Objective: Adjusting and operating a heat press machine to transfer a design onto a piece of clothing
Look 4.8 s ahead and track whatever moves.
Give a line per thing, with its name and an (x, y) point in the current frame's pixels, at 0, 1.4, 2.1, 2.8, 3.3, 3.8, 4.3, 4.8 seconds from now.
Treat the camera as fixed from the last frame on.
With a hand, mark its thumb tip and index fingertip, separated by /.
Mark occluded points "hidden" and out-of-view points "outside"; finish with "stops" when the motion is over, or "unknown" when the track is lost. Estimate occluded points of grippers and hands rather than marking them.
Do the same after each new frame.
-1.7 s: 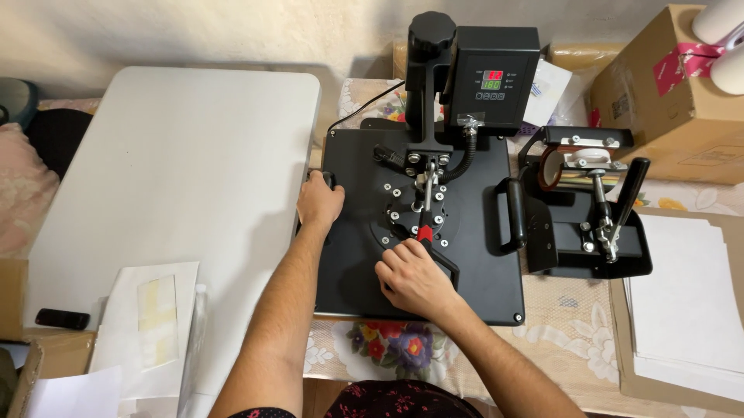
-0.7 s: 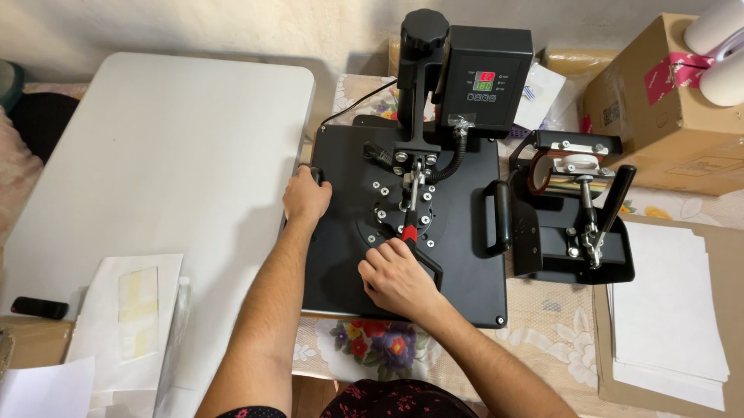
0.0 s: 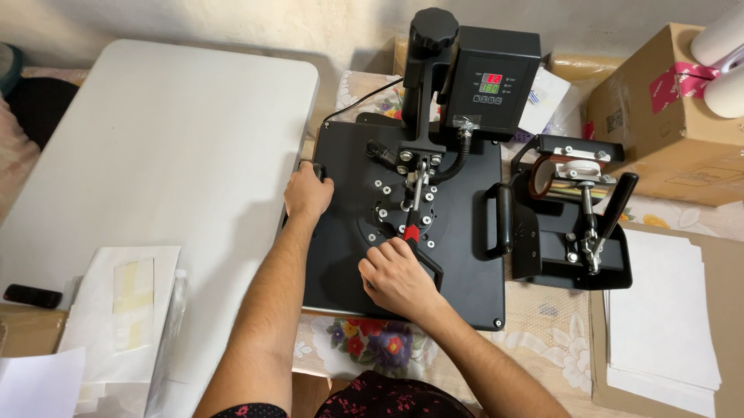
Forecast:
right hand: (363, 272)/(374, 272) (365, 274)/(375, 272) (365, 274)/(372, 272) (364, 274)/(372, 270) (355, 283)/(388, 288) (373, 301)/(395, 298) (371, 322)/(407, 327) (367, 192)/(419, 207)

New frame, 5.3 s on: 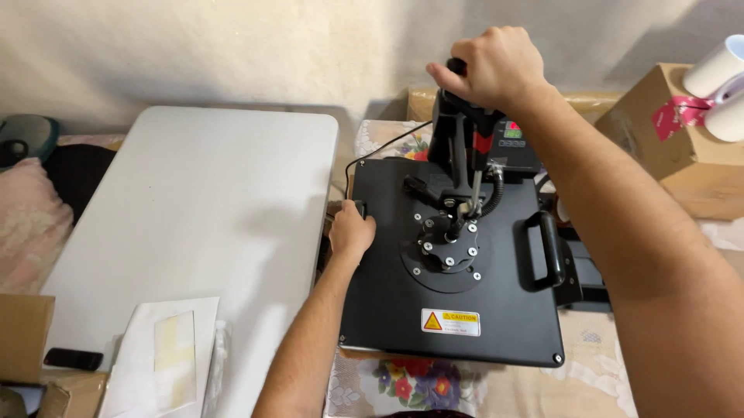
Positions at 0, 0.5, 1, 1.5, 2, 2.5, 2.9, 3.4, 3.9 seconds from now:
black swing-away heat press head: (449, 253) (442, 255) (432, 259) (365, 229) (337, 172) (336, 163) stops
brown glossy Teflon sheet: hidden hidden hidden (444, 256) (444, 256) (444, 256) (444, 256) (452, 274) (456, 293)
left hand: (367, 218)/(355, 212) (364, 212)/(352, 209) (363, 202)/(345, 200) (396, 205)/(387, 206) (350, 256)/(347, 260) (347, 329)/(345, 336) (331, 269)/(332, 267) (345, 251)/(341, 251) (338, 274)/(335, 275)
right hand: (433, 65)/(479, 74) (534, 249)/(541, 215) (525, 295)/(522, 271) (397, 294)/(421, 282) (299, 234)/(330, 226) (299, 225)/(307, 201) (508, 248)/(510, 244) (528, 251)/(531, 252) (559, 273)/(559, 272)

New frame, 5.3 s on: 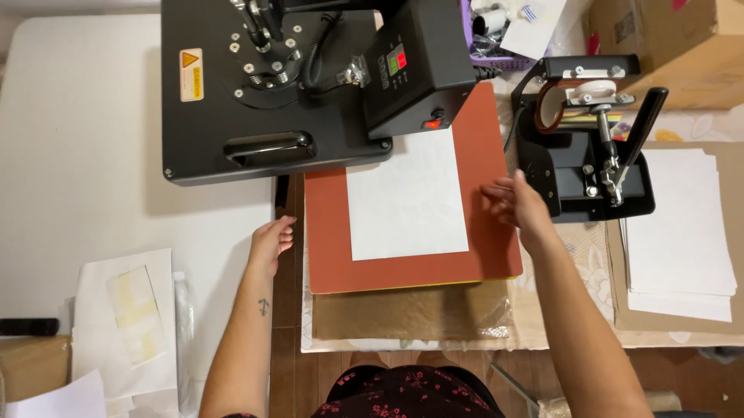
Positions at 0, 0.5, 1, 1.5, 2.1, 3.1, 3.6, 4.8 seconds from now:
white paper sheet: (406, 192) (351, 201) (322, 211) (291, 271) outside outside hidden hidden
white paper sheet: (677, 223) (677, 223) (677, 223) (677, 223) (677, 223) (677, 223) (677, 223) (666, 210)
left hand: (290, 217)/(293, 221) (280, 219)/(297, 232) (289, 245)/(292, 246) (251, 338)/(252, 336) outside outside (522, 340)/(519, 333) (638, 263)/(611, 225)
right hand: (520, 172)/(495, 182) (446, 152)/(419, 173) (402, 178)/(388, 192) (374, 267)/(371, 270) (248, 411)/(252, 400) outside/(277, 413) (528, 300)/(523, 291) (679, 224)/(674, 226)

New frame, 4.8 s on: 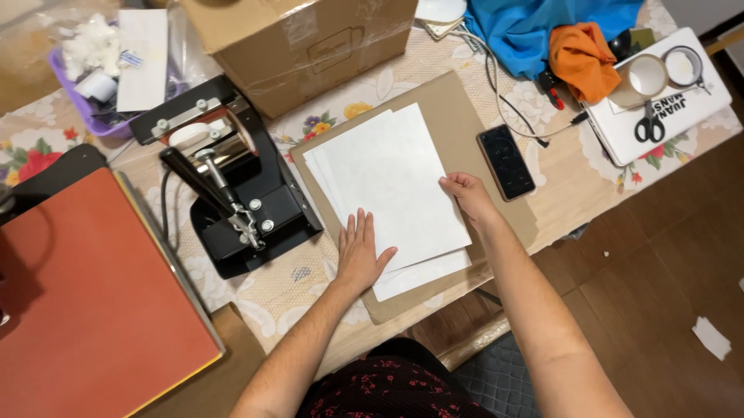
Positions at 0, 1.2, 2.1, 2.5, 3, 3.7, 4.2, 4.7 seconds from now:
brown glossy Teflon sheet: (221, 372) (221, 372) (221, 372) (221, 372) (221, 372) outside (162, 359) (104, 332)
white paper sheet: (389, 192) (108, 388) (45, 344) (44, 343) (44, 343) (44, 343) (44, 343) hidden
left hand: (395, 248)/(369, 216) outside/(91, 415) outside outside outside outside outside outside
right hand: (439, 178)/(441, 179) (179, 347)/(184, 321) (97, 306)/(119, 277) (134, 316)/(135, 287) (272, 382)/(257, 352) (216, 411)/(207, 412) (157, 230)/(165, 224) (129, 163)/(122, 168)

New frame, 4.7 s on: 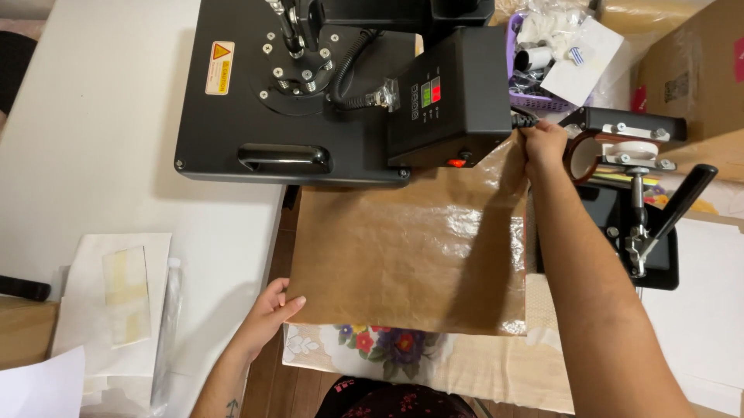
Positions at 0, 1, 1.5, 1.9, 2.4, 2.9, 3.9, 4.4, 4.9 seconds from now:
black swing-away heat press head: (296, 84) (296, 84) (299, 88) (302, 96) (323, 167) (422, 208) (436, 214) (422, 226) (430, 220)
brown glossy Teflon sheet: (407, 238) (415, 237) (319, 126) stops
left hand: (302, 297)/(304, 291) (308, 304)/(300, 277) (267, 317)/(260, 288) (215, 309)/(205, 286) (243, 179)/(222, 155) (326, 169)/(294, 128) (331, 177)/(335, 148) stops
right hand: (524, 130)/(524, 131) (535, 192)/(554, 172) (237, 174)/(251, 148) (249, 178)/(271, 168) (340, 264)/(362, 245) (526, 260)/(526, 233) unknown

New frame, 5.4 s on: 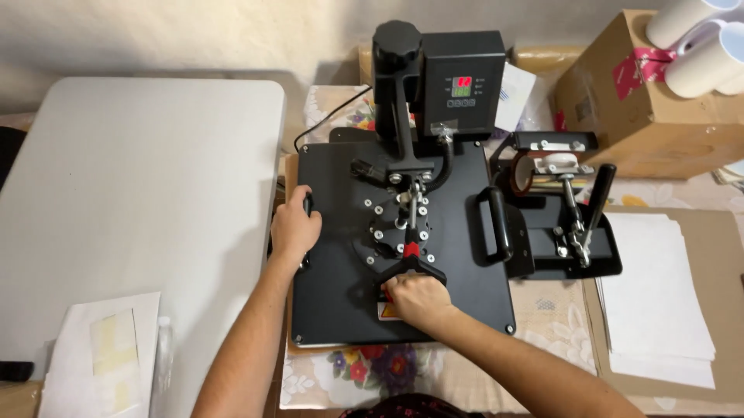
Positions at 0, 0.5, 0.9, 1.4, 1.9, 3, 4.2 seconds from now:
left hand: (312, 212)/(309, 190) (317, 210)/(304, 200) (308, 205)/(295, 206) (302, 206)/(287, 208) (303, 206)/(289, 211) (311, 206)/(297, 209) (310, 205)/(297, 207)
right hand: (389, 305)/(397, 291) (370, 301)/(397, 289) (368, 302)/(389, 289) (371, 303)/(387, 291) (374, 306)/(390, 292) (369, 300)/(393, 290) (370, 300)/(395, 292)

